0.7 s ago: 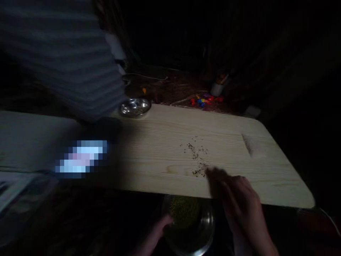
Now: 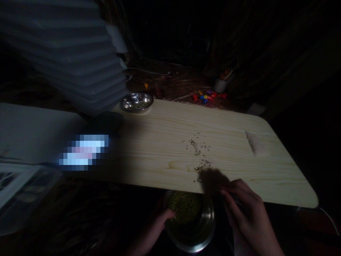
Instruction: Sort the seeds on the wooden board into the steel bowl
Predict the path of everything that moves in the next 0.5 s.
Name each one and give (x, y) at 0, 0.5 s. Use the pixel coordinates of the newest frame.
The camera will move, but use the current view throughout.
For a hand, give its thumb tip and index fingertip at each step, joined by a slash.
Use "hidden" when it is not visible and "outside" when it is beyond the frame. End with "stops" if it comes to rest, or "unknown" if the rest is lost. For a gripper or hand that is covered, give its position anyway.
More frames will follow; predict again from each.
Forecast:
right hand: (223, 195)/(216, 194) (217, 190)/(212, 192)

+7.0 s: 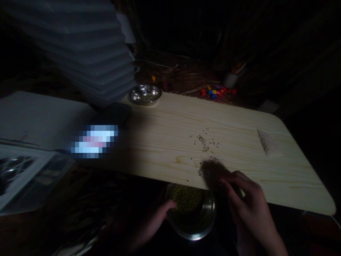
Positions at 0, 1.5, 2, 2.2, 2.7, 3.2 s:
steel bowl of green mung beans: (191, 209) (189, 209) (189, 209) (188, 209) (186, 207) (183, 205)
clear plastic scraper: (213, 178) (209, 174) (211, 170) (207, 163) (202, 170) (206, 178)
left hand: (176, 201)/(177, 201) (174, 201)/(176, 200) (173, 201)/(174, 203) (173, 200)/(175, 198) (172, 199)/(173, 196) (169, 197)/(170, 197)
right hand: (223, 182)/(217, 182) (216, 181)/(211, 180) (217, 173)/(212, 172) (215, 167)/(210, 167) (213, 176)/(206, 176) (217, 185)/(209, 182)

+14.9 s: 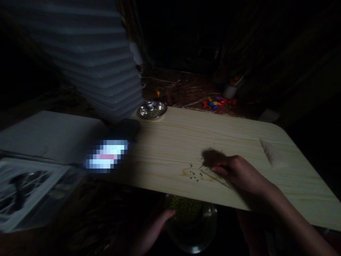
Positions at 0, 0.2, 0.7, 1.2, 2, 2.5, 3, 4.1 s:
clear plastic scraper: (214, 175) (211, 181) (208, 181) (199, 186) (208, 177) (206, 174) (206, 169) (206, 155)
scattered small seeds: (196, 173) (194, 175) (192, 177) (189, 188) (193, 169) (192, 166) (191, 166) hidden
left hand: (172, 208)/(170, 201) (173, 208)/(170, 199) (172, 208)/(166, 194) (168, 206)/(168, 204) (165, 209)/(165, 200) (166, 208)/(164, 201) unknown
right hand: (214, 169)/(212, 175) (212, 174)/(211, 180) (207, 175)/(208, 183) (198, 182)/(197, 186) (209, 171)/(210, 179) (207, 170)/(207, 178) (209, 163)/(209, 169) (211, 152)/(210, 156)

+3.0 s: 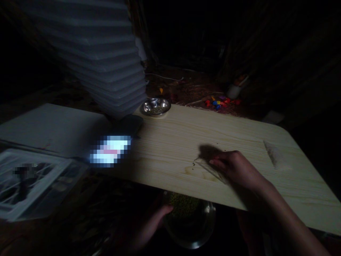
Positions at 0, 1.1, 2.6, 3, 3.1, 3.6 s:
steel bowl of green mung beans: hidden (187, 217) hidden (207, 216) (211, 218) (215, 223)
clear plastic scraper: (209, 168) (209, 155) (236, 142) (231, 160) (233, 168) hidden
scattered small seeds: (194, 164) hidden (229, 160) stops
right hand: (212, 162)/(212, 168) (215, 151)/(214, 156) (241, 140)/(238, 141) (237, 161)/(231, 159) (238, 172)/(229, 165) (270, 169)/(258, 165)

